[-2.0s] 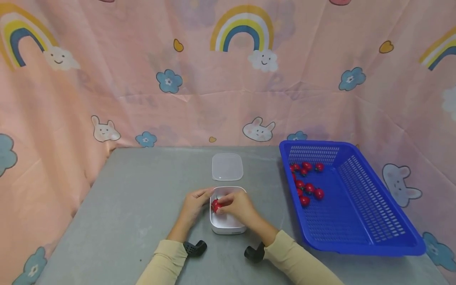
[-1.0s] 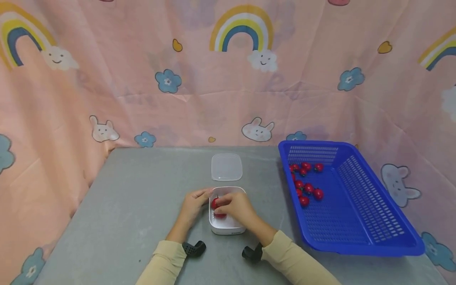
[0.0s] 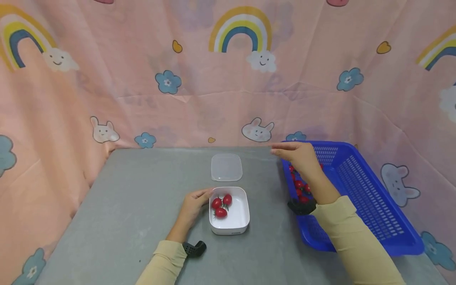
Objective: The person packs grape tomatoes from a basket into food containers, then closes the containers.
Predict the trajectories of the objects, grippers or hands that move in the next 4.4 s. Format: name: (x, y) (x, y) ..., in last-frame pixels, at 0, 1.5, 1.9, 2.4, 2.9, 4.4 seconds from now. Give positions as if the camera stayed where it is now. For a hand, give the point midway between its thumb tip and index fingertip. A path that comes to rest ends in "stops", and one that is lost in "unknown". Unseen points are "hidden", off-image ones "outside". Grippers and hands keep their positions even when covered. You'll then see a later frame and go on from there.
small red grape tomato: (302, 172) (302, 172) (302, 172) (303, 172) (300, 163) (252, 169)
right hand: (278, 147) (310, 163) (309, 164) (308, 169) (307, 158) (260, 166)

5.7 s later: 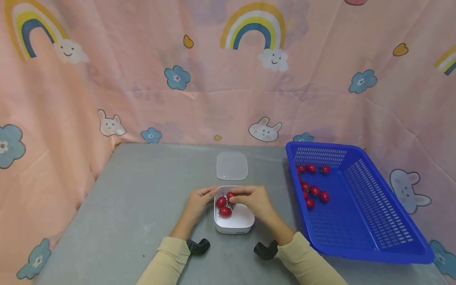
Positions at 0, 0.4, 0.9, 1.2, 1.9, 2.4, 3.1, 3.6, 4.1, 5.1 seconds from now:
small red grape tomato: (231, 196) (229, 201) (229, 203) (230, 204) (229, 203) (241, 210) stops
right hand: (236, 194) (235, 198) (235, 201) (234, 202) (234, 202) (235, 200) (254, 179) (295, 152) (311, 149) (308, 164)

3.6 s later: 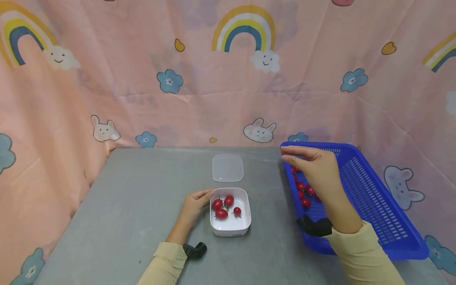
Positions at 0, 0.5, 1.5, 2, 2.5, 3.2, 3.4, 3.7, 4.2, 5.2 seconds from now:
red grape tomato: (295, 178) (295, 178) (295, 178) (295, 178) (295, 178) (296, 177) (296, 173) (298, 169) (299, 163) (296, 163)
right hand: (288, 151) (304, 148) (303, 164) (303, 168) (301, 171) (298, 175) (300, 172) (303, 166) (306, 160) (302, 160)

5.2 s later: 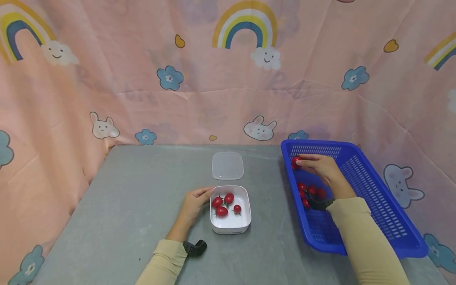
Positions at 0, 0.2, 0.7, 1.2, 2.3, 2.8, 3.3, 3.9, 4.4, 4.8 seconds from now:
red grape tomato: (296, 162) (297, 162) (297, 151) (275, 160) (241, 186) (232, 194) (230, 199) (226, 204) stops
right hand: (303, 158) (303, 157) (304, 147) (283, 156) (249, 182) (240, 190) (235, 197) (231, 202) stops

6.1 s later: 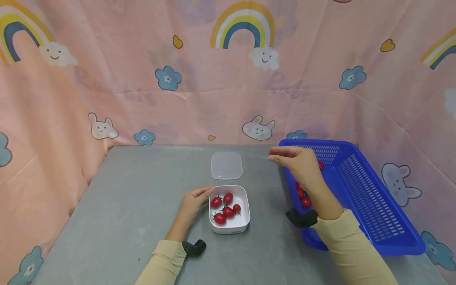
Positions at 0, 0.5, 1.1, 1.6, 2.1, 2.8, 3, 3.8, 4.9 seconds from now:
red grape tomato: (321, 165) (321, 165) (321, 165) (321, 165) (319, 165) (322, 158) (324, 144) (296, 132) (251, 150)
right hand: (275, 153) (300, 147) (323, 147) (328, 154) (327, 161) (324, 152) (327, 140) (303, 128) (258, 147)

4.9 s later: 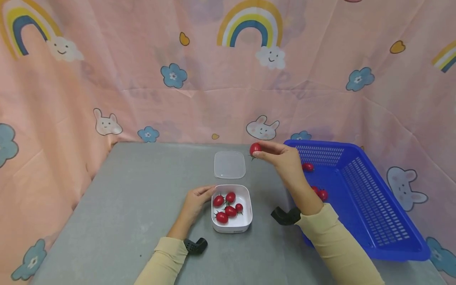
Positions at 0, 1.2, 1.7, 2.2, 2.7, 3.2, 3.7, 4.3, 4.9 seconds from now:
red grape tomato: (256, 150) (233, 188) (226, 196) (224, 200) (224, 208) stops
right hand: (262, 147) (237, 186) (231, 194) (229, 199) (229, 198) (246, 179) (290, 152) (310, 148) (316, 154)

